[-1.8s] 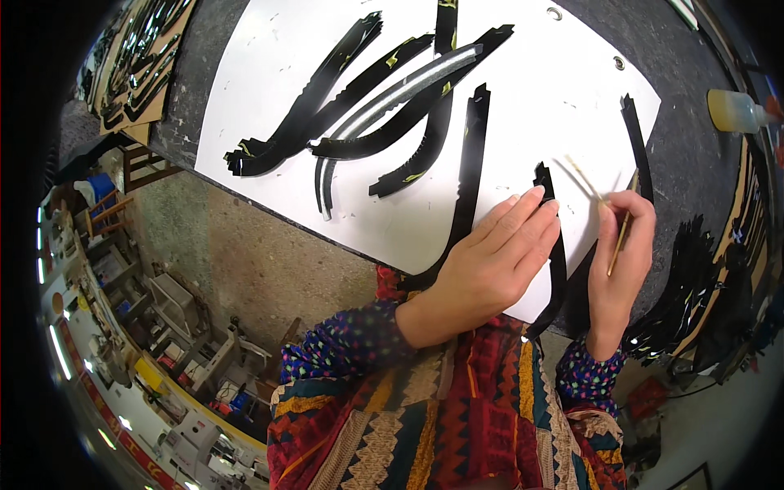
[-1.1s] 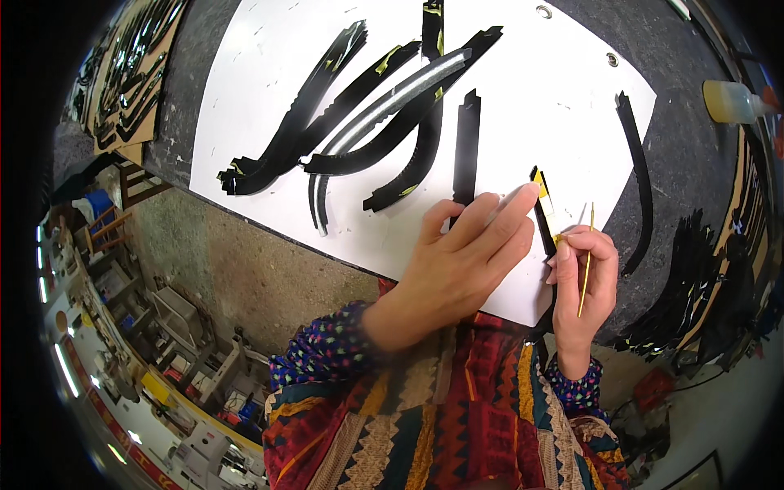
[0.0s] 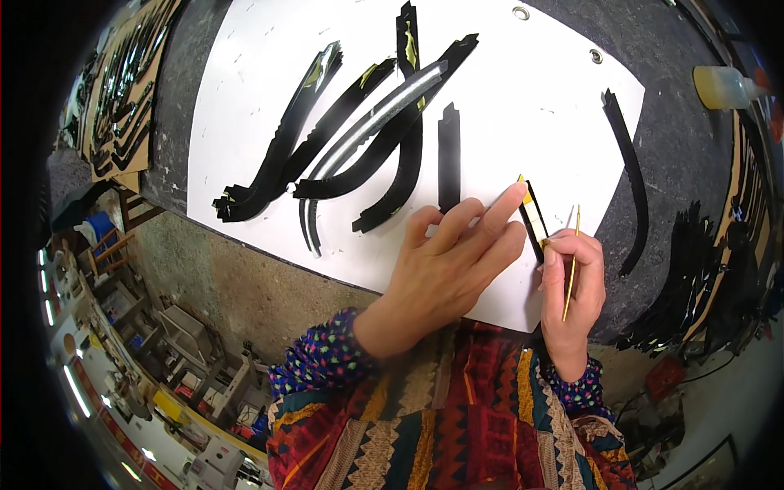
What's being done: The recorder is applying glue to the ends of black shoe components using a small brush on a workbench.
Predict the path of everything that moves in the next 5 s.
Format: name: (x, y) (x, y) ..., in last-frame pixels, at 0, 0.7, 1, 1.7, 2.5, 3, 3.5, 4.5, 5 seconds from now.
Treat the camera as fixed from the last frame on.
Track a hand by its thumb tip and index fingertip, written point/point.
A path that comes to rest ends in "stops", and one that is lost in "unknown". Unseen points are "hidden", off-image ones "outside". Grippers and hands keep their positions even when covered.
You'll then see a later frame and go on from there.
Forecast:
thin gold brush: (572, 266) (570, 269) (570, 269) (569, 270) (569, 269) (568, 267) (568, 267) (579, 222) (581, 220)
yellow and white template strip: (535, 223) (536, 225) (536, 225) (539, 224) (538, 226) (538, 227) (538, 228) (526, 211) (525, 209)
left hand: (479, 247)/(503, 235) (473, 252)/(509, 224) (474, 253)/(509, 224) (474, 251)/(515, 215) (476, 249)/(516, 211) (476, 249)/(514, 208) (474, 247)/(522, 221) (495, 241)/(521, 221) (493, 241)/(517, 222)
right hand: (549, 254)/(555, 241) (544, 260)/(553, 245) (544, 261)/(553, 246) (546, 259)/(553, 245) (546, 258)/(551, 244) (544, 256)/(550, 243) (546, 257)/(551, 243) (556, 205)/(543, 197) (556, 206)/(541, 197)

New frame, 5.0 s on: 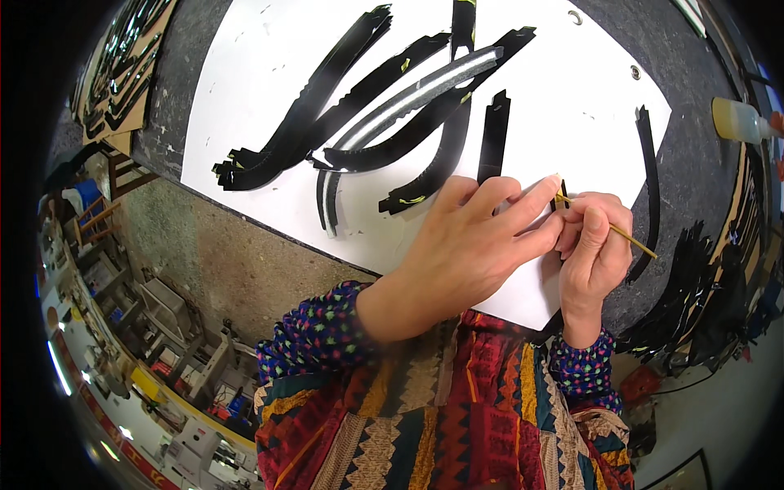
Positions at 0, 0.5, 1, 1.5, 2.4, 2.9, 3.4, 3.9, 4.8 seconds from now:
thin gold brush: (609, 225) (607, 223) (588, 211) (595, 234) (581, 256) (605, 262) (606, 262) (604, 261) (610, 238)
yellow and white template strip: (562, 208) (561, 207) (566, 231) (595, 201) (607, 211) (607, 211) (607, 211) (607, 211) (598, 207)
curved black shoe strip: (563, 259) (563, 259) (563, 259) (563, 259) (565, 243) (575, 253) (577, 255) (575, 256) (662, 240)
curved black shoe strip: (490, 171) (490, 171) (490, 171) (490, 171) (490, 171) (490, 171) (490, 171) (490, 171) (490, 209)
left hand: (519, 235)/(545, 219) (519, 237)/(545, 221) (508, 233)/(550, 212) (504, 224)/(537, 187) (557, 187)/(550, 175) (559, 192)/(556, 151) (561, 194)/(559, 151) (558, 194)/(559, 149) (476, 283)/(517, 246)
right hand: (587, 209)/(572, 198) (588, 208)/(572, 199) (572, 222)/(585, 210) (587, 215)/(600, 207) (559, 238)/(578, 226) (580, 237)/(595, 218) (582, 236)/(595, 217) (579, 236)/(593, 217) (593, 216)/(607, 208)

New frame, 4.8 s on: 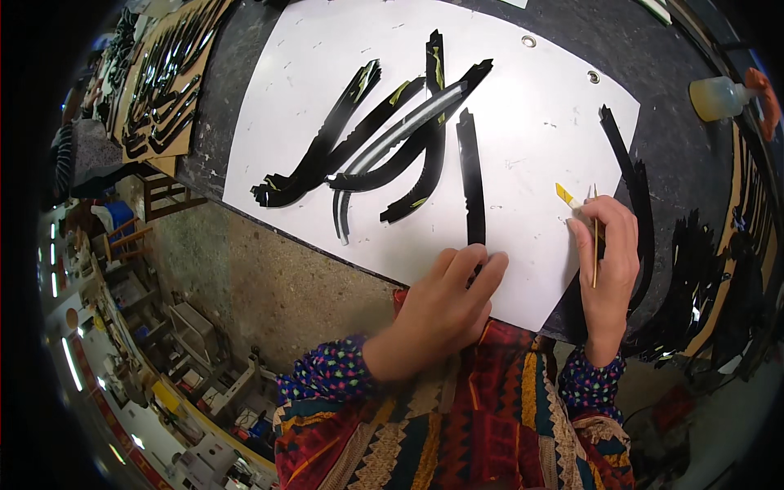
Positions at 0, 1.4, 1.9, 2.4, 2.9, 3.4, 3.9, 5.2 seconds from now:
thin gold brush: (597, 239) (599, 247) (603, 251) (615, 253) (589, 254) (587, 252) (577, 249) (560, 253)
yellow and white template strip: (579, 211) (587, 217) (585, 219) (600, 221) (563, 223) (558, 224) (553, 220) (550, 218)
curved black shoe strip: (475, 220) (523, 249) (523, 248) (537, 252) (554, 258) (542, 222) stops
left hand: (473, 290)/(504, 252) (523, 250)/(510, 160) (521, 262)/(527, 206) (541, 249)/(555, 216) (540, 256)/(534, 222) (514, 236)/(516, 209) (506, 251)/(525, 236) (502, 244)/(528, 217)
right hand: (578, 221)/(589, 210) (589, 231)/(595, 221) (589, 230)/(598, 221) (601, 231)/(610, 220) (570, 232)/(581, 221) (569, 231)/(580, 218) (563, 228)/(569, 215) (546, 233)/(553, 216)

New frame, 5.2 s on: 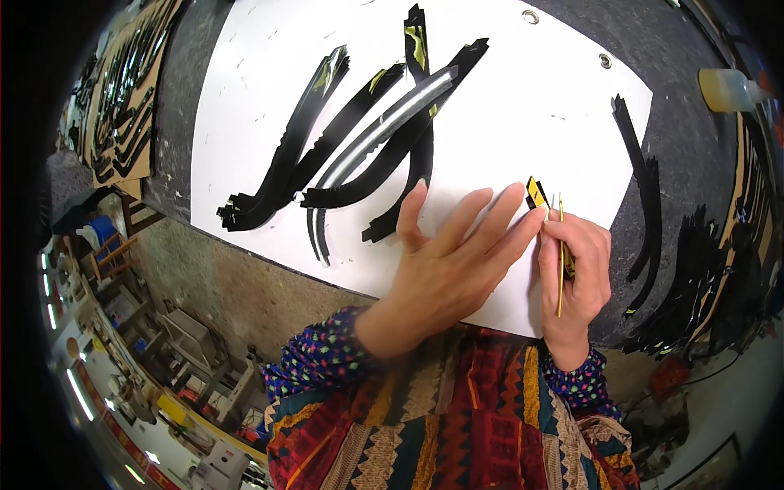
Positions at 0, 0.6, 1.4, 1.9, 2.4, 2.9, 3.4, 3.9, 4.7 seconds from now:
thin gold brush: (561, 257) (560, 260) (557, 264) (556, 265) (556, 265) (562, 265) (599, 227) stops
right hand: (545, 233)/(554, 218) (541, 235)/(551, 222) (540, 241)/(548, 230) (539, 243)/(546, 230) (538, 241)/(545, 229) (546, 241)/(550, 227) (574, 213)/(560, 207) (569, 206)/(554, 198) (569, 206)/(552, 199)

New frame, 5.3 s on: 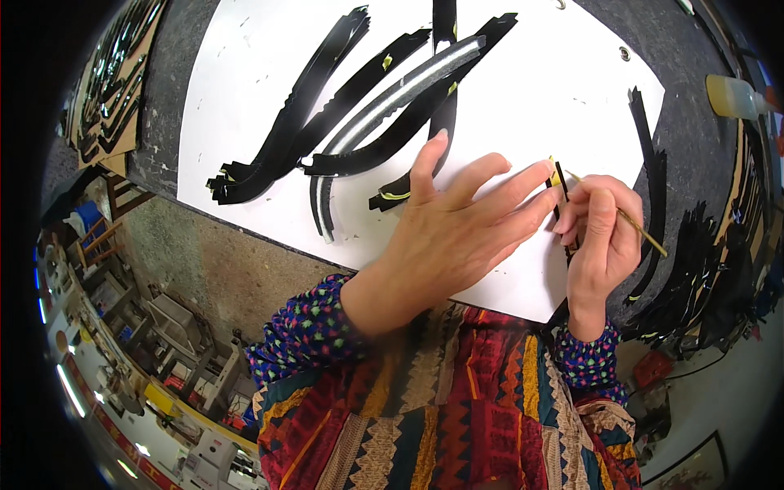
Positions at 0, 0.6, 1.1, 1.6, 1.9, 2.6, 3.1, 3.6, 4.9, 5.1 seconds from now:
thin gold brush: (619, 212) (589, 236) (581, 247) (604, 252) (604, 245) (588, 251) (593, 252) (597, 255) stops
yellow and white template strip: (561, 200) (568, 192) (590, 190) (598, 189) stops
curved black shoe strip: (568, 254) (568, 254) (573, 229) (573, 254) (571, 260) (558, 254) (561, 254) stops
left hand: (514, 236)/(545, 198) (504, 231)/(544, 189) (502, 229)/(541, 190) (494, 219)/(533, 184) (507, 228)/(534, 198) (551, 210)/(543, 206) stops
right hand: (594, 193)/(578, 184) (569, 210)/(581, 199) (563, 221)/(581, 208) (579, 222)/(595, 212) (583, 217)/(594, 204) (572, 223)/(585, 205) (575, 226)/(588, 207) (578, 228)/(592, 209) stops

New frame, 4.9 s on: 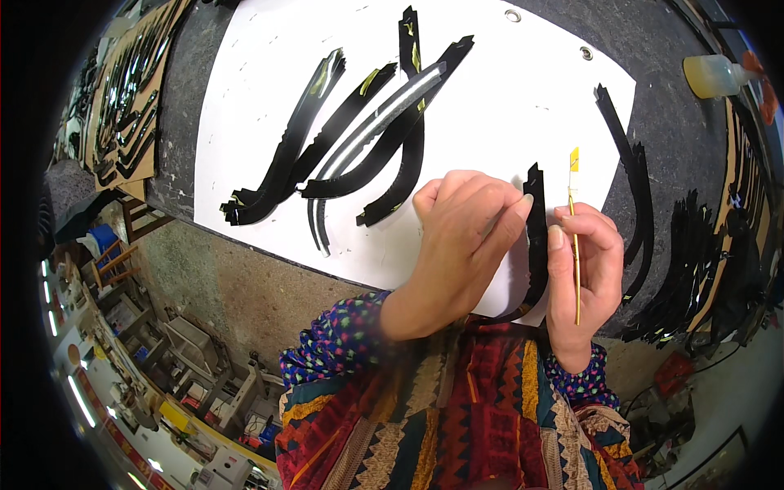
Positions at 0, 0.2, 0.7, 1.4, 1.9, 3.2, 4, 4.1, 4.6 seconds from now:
thin gold brush: (576, 257) (576, 257) (576, 257) (575, 256) (651, 223) (556, 280) (581, 252) stops
yellow and white template strip: (573, 190) (573, 190) (573, 190) (573, 190) (573, 190) (538, 223) (545, 211) stops
curved black shoe strip: (538, 255) (537, 255) (538, 254) (535, 254) (635, 218) (624, 219) stops
curved black shoe strip with yellow marks: (412, 145) (412, 145) (412, 145) (412, 145) (412, 145) (507, 219) (510, 223) stops
curved black shoe strip with yellow marks: (388, 141) (388, 141) (388, 141) (388, 141) (388, 141) (428, 141) (360, 142) stops
curved grey strip with white stripe: (358, 132) (358, 132) (358, 132) (358, 132) (358, 132) (432, 126) (285, 141) stops
left hand: (524, 212)/(516, 210) (524, 212)/(516, 210) (522, 212)/(519, 207) (523, 211)/(520, 203) (419, 189)/(406, 166) (434, 163)/(438, 141) (491, 235)/(497, 195) (500, 243)/(506, 203) (505, 243)/(507, 196)

